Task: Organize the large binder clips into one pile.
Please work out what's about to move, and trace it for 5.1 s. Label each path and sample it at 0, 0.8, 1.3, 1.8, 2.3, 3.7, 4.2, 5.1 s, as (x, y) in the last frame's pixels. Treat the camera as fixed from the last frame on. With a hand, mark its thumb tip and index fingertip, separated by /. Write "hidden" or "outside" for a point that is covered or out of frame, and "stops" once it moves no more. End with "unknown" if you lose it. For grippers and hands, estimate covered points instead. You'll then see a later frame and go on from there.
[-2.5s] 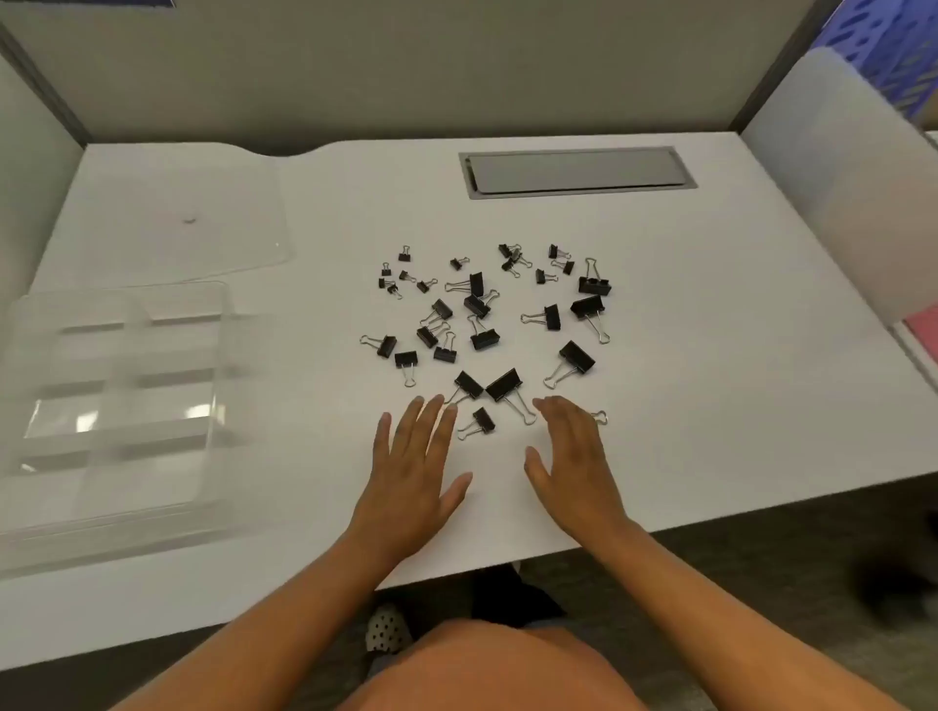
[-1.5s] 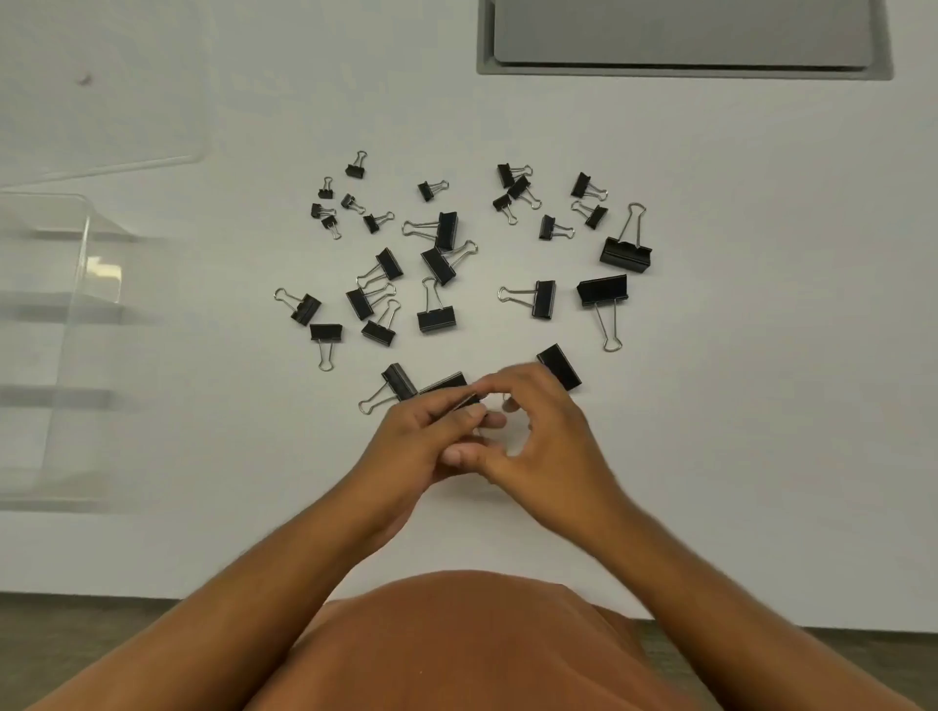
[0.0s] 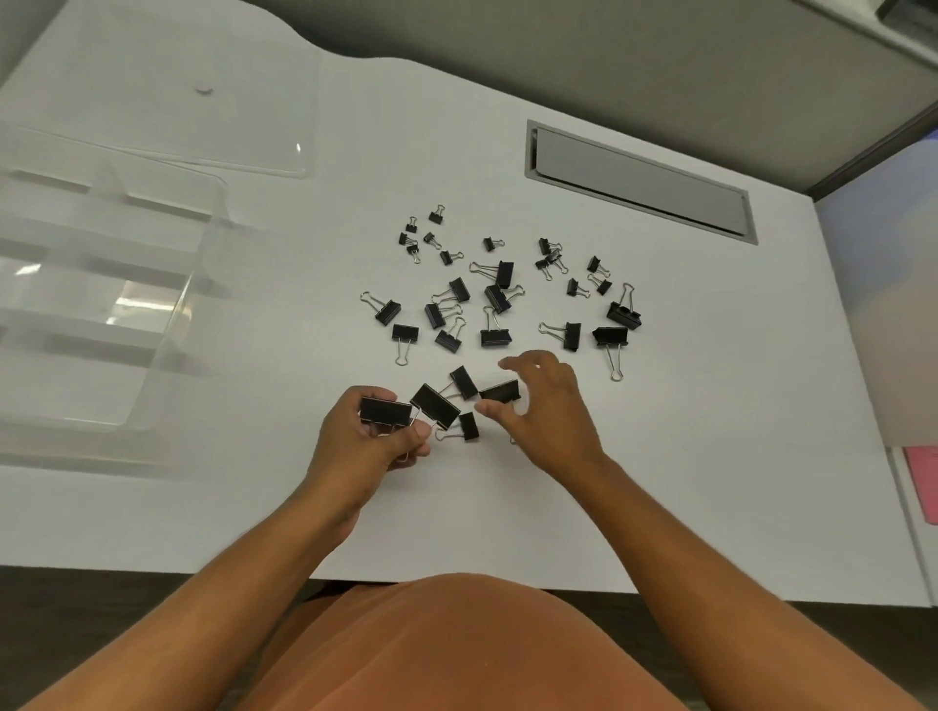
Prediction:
large black binder clip: (434, 406) (611, 399) (753, 335) (769, 311) (759, 326) stops
large black binder clip: (501, 393) (655, 420) (765, 342) (754, 327) (754, 326) (755, 325) (769, 325) (768, 307)
large black binder clip: (384, 412) (577, 403) (723, 333) (738, 314) (724, 326) (746, 299) stops
large black binder clip: (624, 315) (624, 315) (624, 315) (624, 315) (624, 315) (624, 315) (707, 319) (757, 326)
left hand: (427, 425)/(398, 399) (611, 415)/(586, 393) (747, 341)/(731, 325) (745, 315)/(739, 298) (739, 320)/(720, 315) (724, 313)/(729, 297) (711, 324)/(713, 306) (743, 336)/(730, 288)
right hand: (481, 401)/(502, 365) (676, 425)/(662, 411) (773, 343)/(779, 332) (762, 328)/(771, 314) (762, 321)/(763, 310) (762, 323)/(773, 303) (800, 326)/(792, 305) (757, 322)/(763, 294)

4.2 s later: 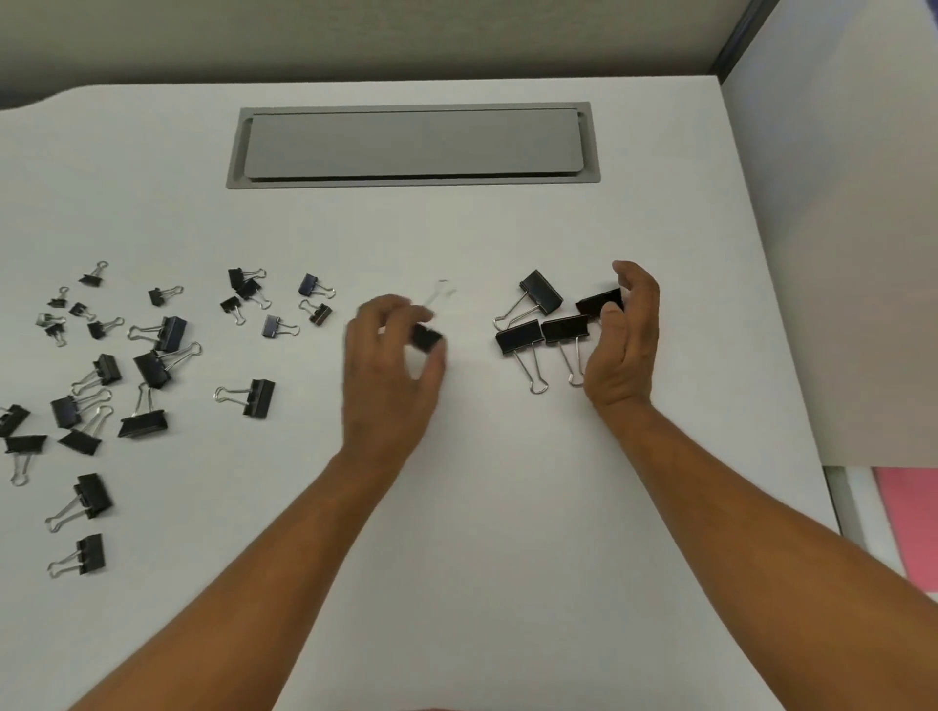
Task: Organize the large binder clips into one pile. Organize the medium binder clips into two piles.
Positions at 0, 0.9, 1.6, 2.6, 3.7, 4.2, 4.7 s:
large black binder clip: (599, 305) (596, 278) stops
large black binder clip: (425, 339) (560, 316) (561, 351) stops
medium black binder clip: (92, 494) (92, 494) (92, 494) (92, 494) (64, 497) (148, 471) (185, 483)
medium black binder clip: (144, 424) (144, 424) (144, 424) (144, 424) (208, 430) (284, 491) (306, 477)
left hand: (433, 345)/(425, 319) (531, 338)/(513, 268) (448, 495)/(435, 435) (20, 549)/(45, 504) (29, 511)/(28, 492) (108, 474)/(122, 453) (175, 529)/(162, 477)
right hand: (612, 308)/(613, 272) (552, 312)/(567, 265) (568, 473)/(590, 421) (101, 587)/(106, 540) (107, 457)/(121, 437) (191, 543)/(166, 490) (243, 433)/(237, 398)

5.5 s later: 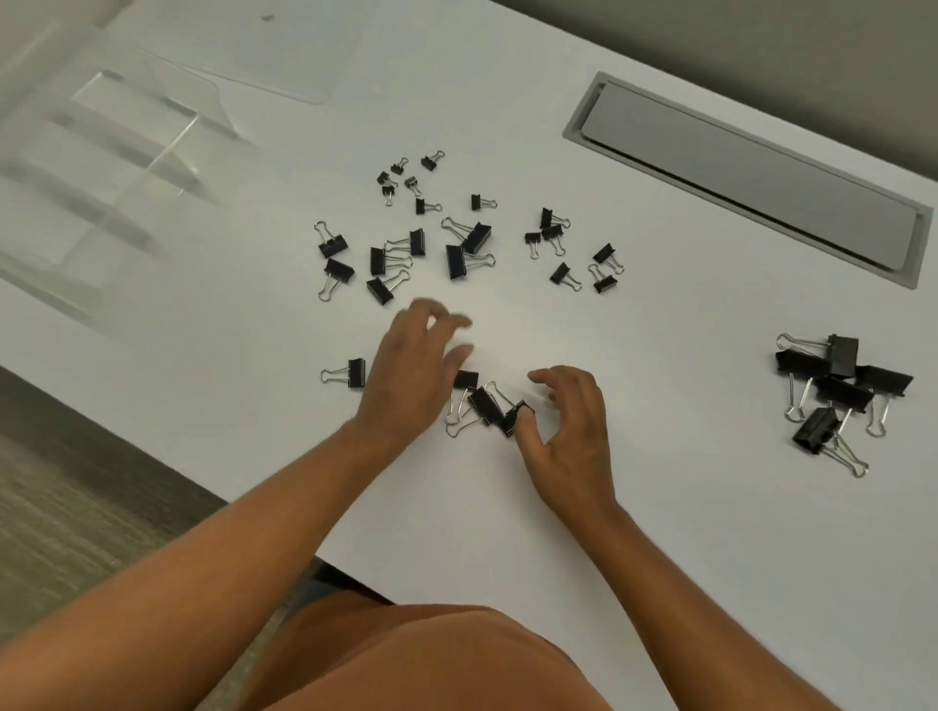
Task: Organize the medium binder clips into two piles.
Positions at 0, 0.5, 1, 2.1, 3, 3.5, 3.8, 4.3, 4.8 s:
medium black binder clip: (456, 261) (456, 305) (464, 392) hidden hidden hidden hidden hidden hidden
medium black binder clip: (476, 237) (476, 240) (538, 338) hidden hidden hidden hidden hidden hidden
left hand: (461, 345)/(459, 321) (462, 316)/(457, 288) (466, 406)/(466, 373) (459, 431)/(448, 363) (469, 446)/(483, 364) (482, 443)/(505, 374) (575, 500)/(612, 449) (818, 597)/(847, 536) (788, 566)/(800, 522)
right hand: (528, 413)/(530, 380) (476, 258)/(478, 225) (534, 349)/(537, 335) (468, 398)/(488, 368) (497, 414)/(537, 375) (496, 415)/(509, 393) (591, 472)/(597, 450) (841, 575)/(825, 531) (862, 607)/(900, 542)

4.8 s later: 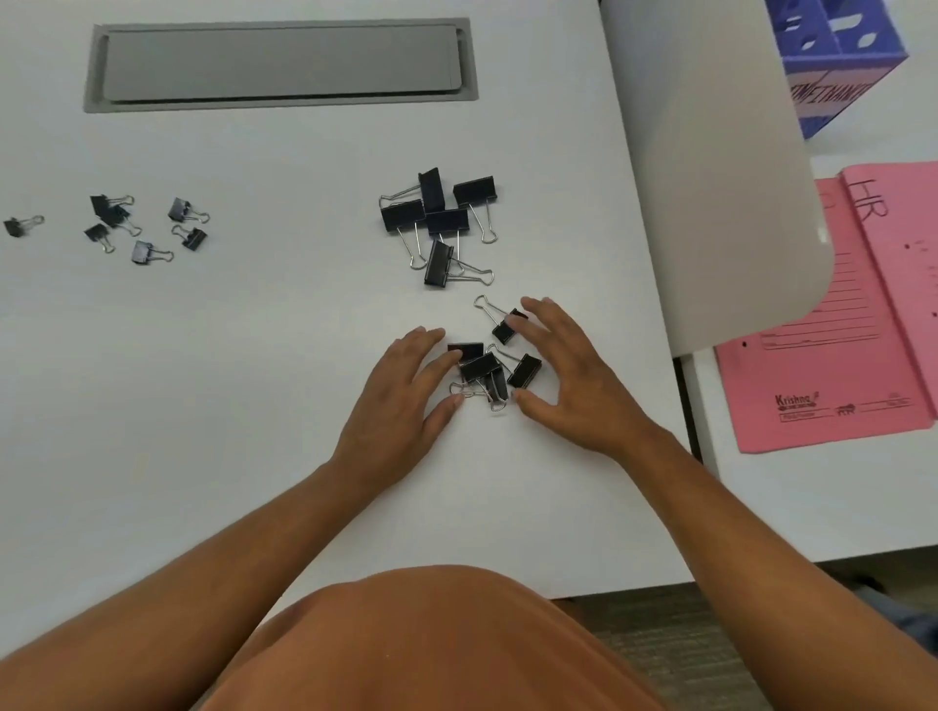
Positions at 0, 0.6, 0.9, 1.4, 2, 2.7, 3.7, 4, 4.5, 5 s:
left hand: (453, 390)/(450, 348) (455, 388)/(454, 336) (458, 413)/(454, 360) (378, 440)/(369, 388) (6, 493)/outside (206, 484)/(216, 416) (473, 405)/(464, 334) (474, 407)/(471, 341) (261, 445)/(244, 382) outside
right hand: (518, 386)/(510, 319) (470, 383)/(473, 335) (472, 404)/(469, 361) (465, 397)/(475, 344) (267, 393)/(291, 359) (246, 464)/(274, 410) (474, 364)/(479, 335) (484, 375)/(479, 353) (379, 415)/(370, 382) (52, 497)/(37, 465)

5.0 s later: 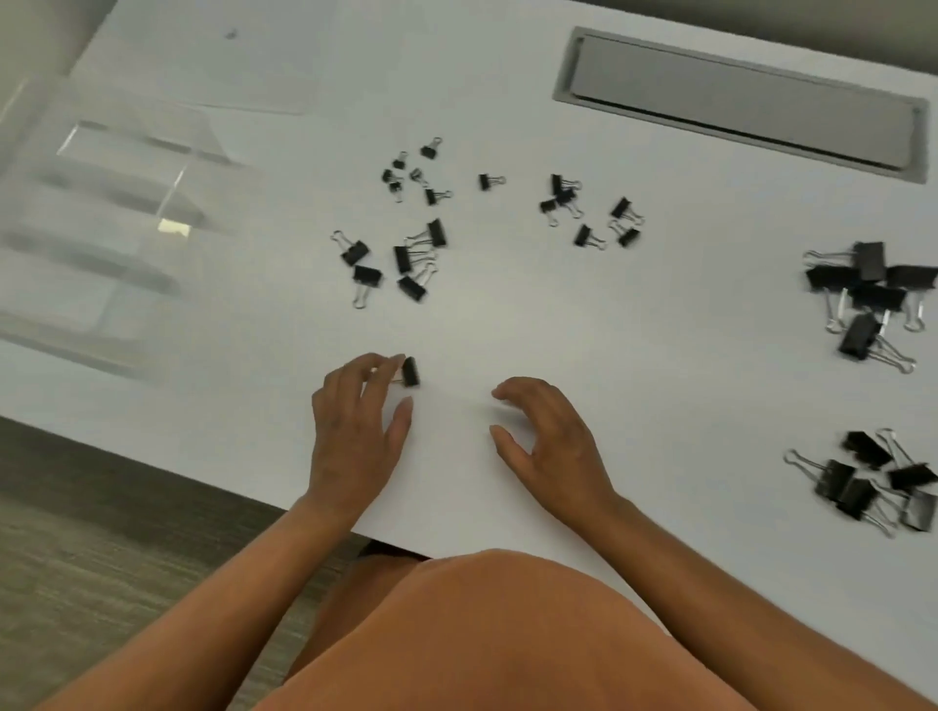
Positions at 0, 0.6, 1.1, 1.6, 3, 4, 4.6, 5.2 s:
medium black binder clip: (410, 372) (437, 357) (454, 364) stops
medium black binder clip: (366, 276) (368, 276) (388, 340) (401, 356) stops
medium black binder clip: (412, 289) (412, 289) (461, 329) (475, 357) (441, 367) stops
medium black binder clip: (355, 252) (355, 252) (355, 252) (355, 252) (357, 251) (365, 329) (367, 330) (389, 337)
medium black binder clip: (403, 259) (403, 259) (403, 259) (403, 259) (400, 256) (436, 326) (436, 326) hidden
medium black binder clip: (437, 233) (437, 233) (437, 233) (437, 233) (437, 233) (437, 233) (448, 311) (436, 325)
left hand: (401, 401)/(393, 358) (363, 319)/(345, 275) (384, 364)/(371, 331) (397, 372)/(384, 331) (338, 265)/(353, 216) (340, 310)/(347, 294) (340, 319)/(351, 302) (374, 371)/(377, 320)
right hand: (499, 427)/(497, 396) (432, 351)/(432, 322) (466, 344)/(462, 335) (509, 395)/(473, 333) (430, 275)/(399, 235) (457, 271)/(443, 227) (447, 330)/(444, 296) (422, 369)/(453, 316)

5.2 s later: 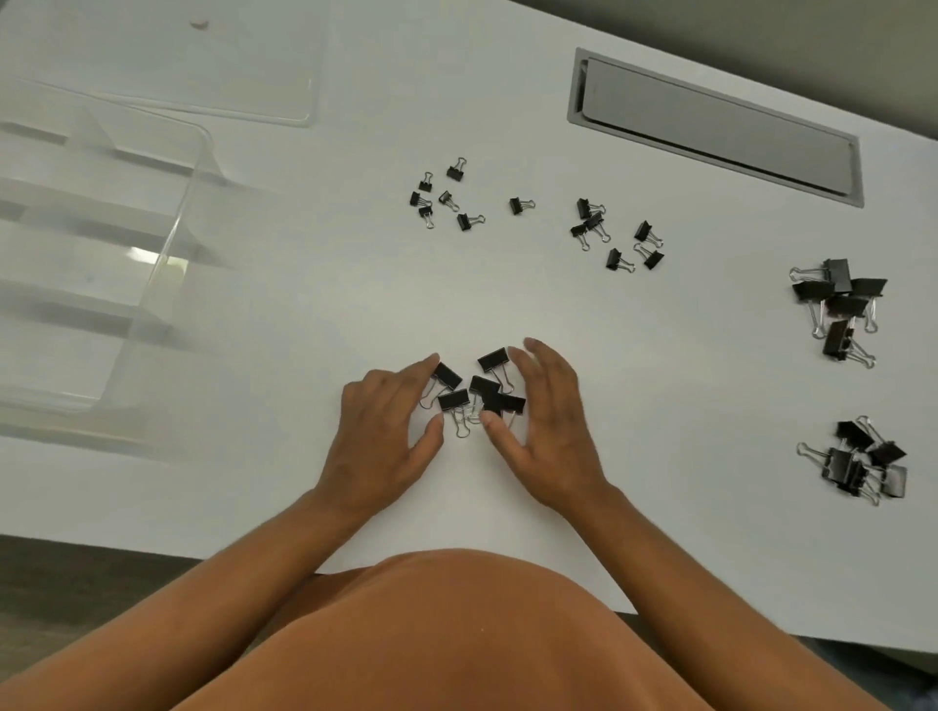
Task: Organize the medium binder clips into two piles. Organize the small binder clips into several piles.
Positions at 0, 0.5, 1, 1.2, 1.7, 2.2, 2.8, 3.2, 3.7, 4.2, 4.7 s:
medium black binder clip: (453, 399) (462, 409) (486, 420) (482, 418) hidden hidden hidden hidden hidden hidden hidden
medium black binder clip: (510, 403) (524, 403) (537, 403) hidden hidden hidden hidden hidden hidden hidden hidden
medium black binder clip: (446, 377) (465, 381) (484, 385) (484, 385) hidden hidden hidden hidden hidden hidden hidden
left hand: (438, 415)/(431, 359) (425, 420)/(424, 355) (476, 435)/(453, 372) (487, 433)/(458, 379) (629, 443)/(613, 391) (722, 444)/(715, 399) (787, 463)/(778, 416) (820, 492)/(808, 458) (788, 478)/(787, 426) (605, 382)/(582, 338) (616, 276)/(614, 260)
right hand: (488, 408)/(513, 350) (442, 419)/(450, 355) (599, 374)/(586, 337) (507, 407)/(503, 345) (638, 428)/(627, 387) (739, 436)/(730, 402) (816, 451)/(835, 417) (844, 476)/(846, 440) (865, 477)/(857, 444) (651, 399)/(642, 372) (648, 266)/(648, 252)

